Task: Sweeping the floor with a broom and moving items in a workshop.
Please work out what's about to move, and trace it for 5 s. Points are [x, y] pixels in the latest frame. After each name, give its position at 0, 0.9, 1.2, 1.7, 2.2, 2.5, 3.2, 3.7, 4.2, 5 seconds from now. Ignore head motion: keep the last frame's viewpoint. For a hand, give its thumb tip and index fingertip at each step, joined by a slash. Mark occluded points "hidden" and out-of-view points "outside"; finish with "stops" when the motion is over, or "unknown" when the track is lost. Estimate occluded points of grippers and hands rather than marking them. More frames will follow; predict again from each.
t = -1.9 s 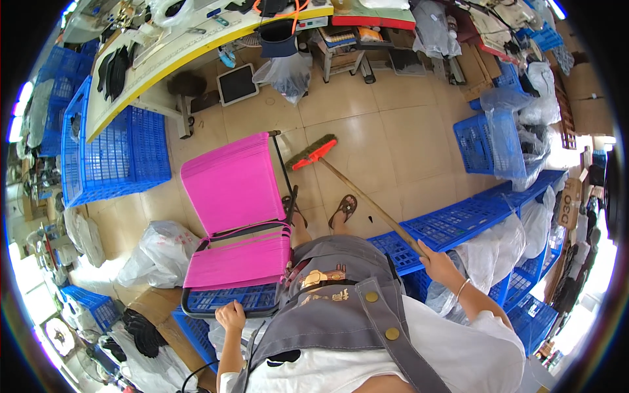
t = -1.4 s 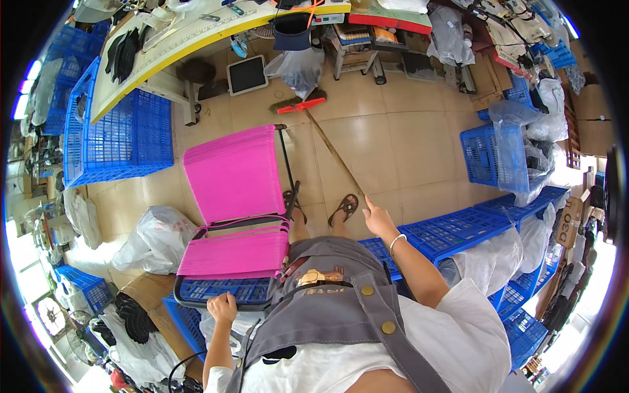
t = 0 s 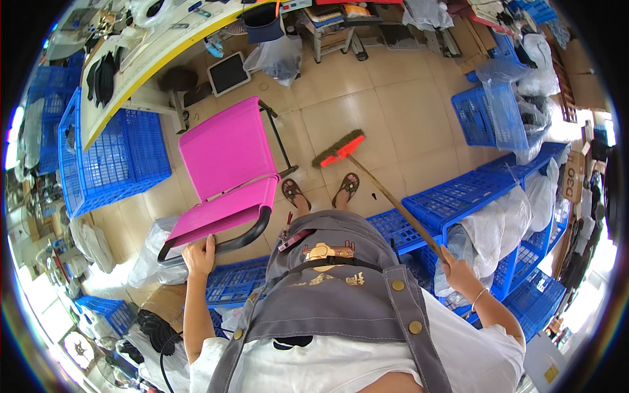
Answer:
red-headed broom with wooden handle: [383, 191] [390, 177] [372, 173] [360, 183] [379, 227] [407, 199] [422, 216] [392, 235] [365, 200] [296, 226]
pink chair with black frame: [228, 184] [227, 133] [225, 129] [232, 131] [261, 127] [269, 127] [340, 90] [408, 79] [412, 94] [395, 98]
left hand: [208, 235]/[205, 248] [209, 104]/[190, 132] [206, 96]/[189, 127] [220, 102]/[200, 129] [286, 114]/[262, 119] [283, 90]/[266, 100] [425, 84]/[404, 75] [493, 86]/[482, 71] [484, 122]/[478, 115] [444, 126]/[450, 119]
right hand: [444, 266]/[444, 244] [429, 258]/[433, 238] [411, 241]/[414, 222] [407, 254]/[407, 235] [413, 300]/[417, 282] [425, 283]/[432, 265] [408, 287]/[417, 275] [347, 303]/[362, 296] [296, 231]/[310, 230] [225, 228]/[241, 231]

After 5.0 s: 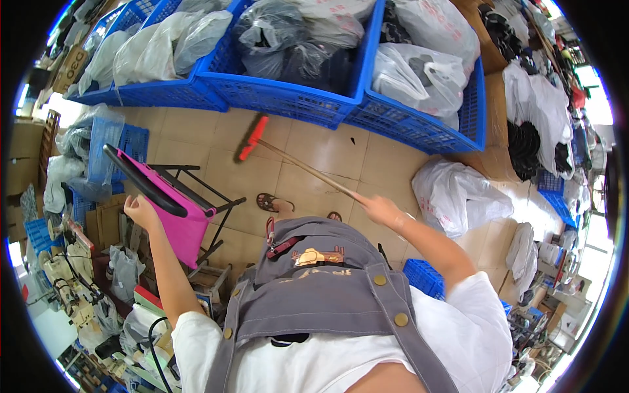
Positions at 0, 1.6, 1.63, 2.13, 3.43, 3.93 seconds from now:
red-headed broom with wooden handle: [303, 166] [411, 247] [409, 253] [367, 204] [312, 183] [416, 252]
left hand: [137, 194]/[132, 196] [260, 219]/[261, 220] [261, 219]/[262, 220] [269, 239]/[269, 238] [385, 215]/[391, 221] [486, 297]/[489, 297]
right hand: [367, 207]/[356, 193] [418, 304]/[421, 291] [416, 316]/[420, 302] [421, 269]/[417, 253] [283, 168]/[284, 168] [385, 231]/[385, 227]

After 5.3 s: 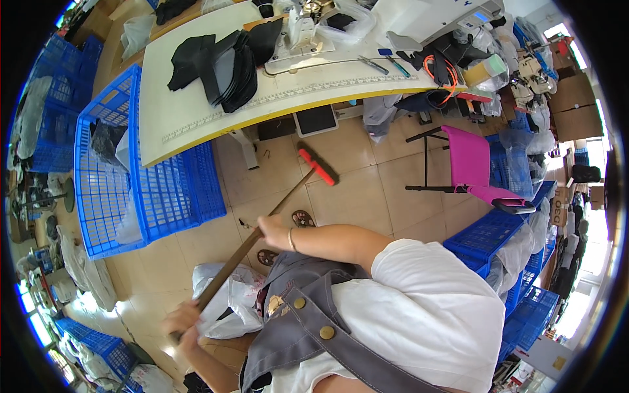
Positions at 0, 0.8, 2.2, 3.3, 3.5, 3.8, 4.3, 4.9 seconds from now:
red-headed broom with wooden handle: [278, 208] [268, 199] [246, 274] [224, 276] [236, 269] [276, 216] [250, 224] [247, 268]
left hand: [197, 335]/[191, 334] [211, 249]/[214, 258] outside outside outside [217, 264]/[225, 266] [210, 313]/[217, 317] [206, 382]/[215, 386]
right hand: [259, 222]/[259, 221] [286, 184]/[286, 186] [254, 302]/[263, 289] [221, 306]/[222, 308] [227, 294]/[228, 297] [296, 194]/[292, 197] [252, 228]/[257, 228] [247, 287]/[253, 285]

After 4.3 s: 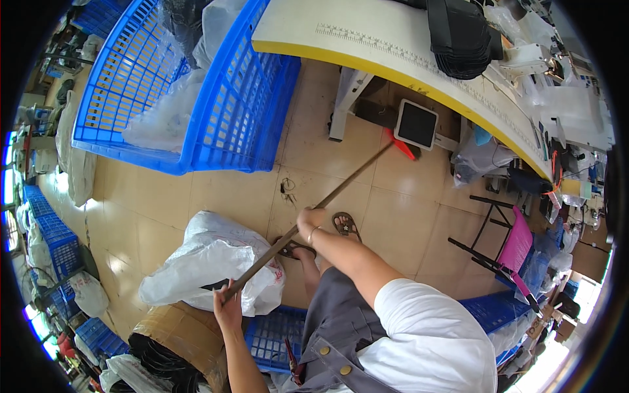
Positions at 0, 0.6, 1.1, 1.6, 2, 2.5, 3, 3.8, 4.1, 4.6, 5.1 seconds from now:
red-headed broom with wooden handle: [322, 204] [304, 263] [345, 262] [371, 278] [361, 284] [379, 252] [314, 308] [378, 143] [383, 132] [399, 159] [366, 192]
stacked blue plastic crates holding bags: [187, 93] [187, 93] [187, 93] [187, 93] [187, 93] [187, 93] [187, 93] [187, 93] [187, 93] [187, 93] [173, 53]
left hand: [214, 295]/[224, 303] [185, 392]/outside outside outside unknown
right hand: [311, 207]/[315, 210] [276, 278]/[284, 278] [333, 233]/[328, 237] [355, 228]/[354, 228] [343, 238]/[342, 239] [374, 205]/[374, 205] [297, 276]/[292, 276] [330, 122]/[333, 123] [376, 122]/[366, 135] [402, 160]/[396, 165] [379, 199]/[387, 206]

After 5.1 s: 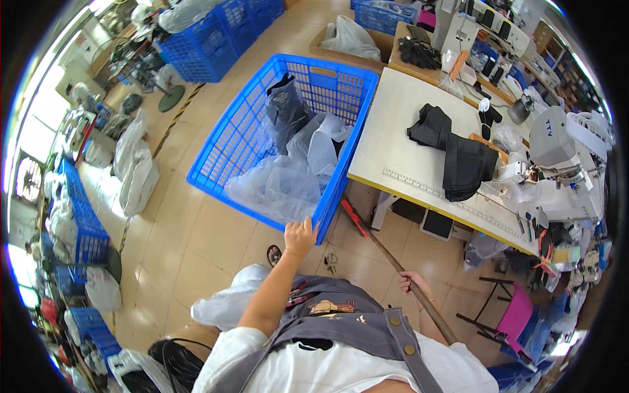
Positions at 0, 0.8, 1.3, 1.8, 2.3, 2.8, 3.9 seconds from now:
red-headed broom with wooden handle: [395, 264] [342, 232] [336, 150] [353, 136] [313, 181] [355, 170] [315, 214]
stacked blue plastic crates holding bags: [285, 147] [263, 93] [267, 90] [269, 72] [269, 70] [267, 77] [264, 81]
left hand: [316, 222]/[307, 219] [229, 119]/[226, 107] [276, 107]/[271, 102] [269, 87]/[266, 82] stops
right hand: [402, 269]/[407, 273] [340, 229]/[345, 235] [334, 145]/[331, 150] [344, 149]/[350, 147] [287, 213]/[302, 212] [341, 194]/[352, 191] [285, 237]/[299, 239]

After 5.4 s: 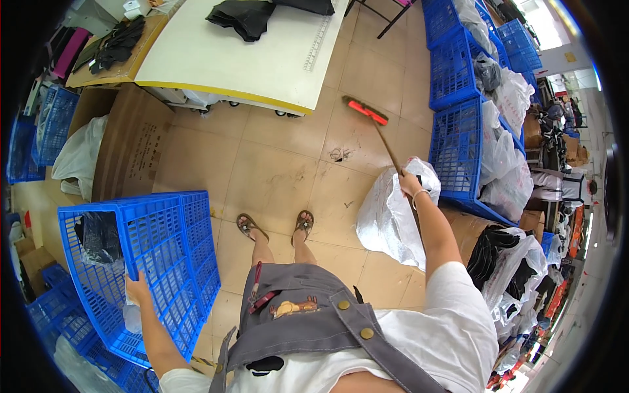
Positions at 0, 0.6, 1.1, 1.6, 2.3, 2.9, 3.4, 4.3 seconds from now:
red-headed broom with wooden handle: [393, 160] [327, 265] [284, 223] [310, 330] [272, 273] [332, 320] [367, 230] [326, 352]
stacked blue plastic crates holding bags: [140, 275] [128, 279] [123, 286] [130, 291] [136, 294] [138, 288] [139, 280] [154, 262]
left hand: [139, 272]/[133, 276] [144, 267]/[138, 268] [146, 267]/[141, 266] [143, 262]/[136, 261] [143, 259]/[136, 258] [138, 253]/[129, 251] [158, 317]/[147, 312] [165, 211]/[160, 216]
right hand: [400, 177]/[399, 177] [342, 310]/[348, 297] [295, 254]/[299, 241] [335, 373]/[337, 361] [302, 308]/[299, 294] [340, 358]/[345, 348] [364, 246]/[365, 243] outside/[338, 388]

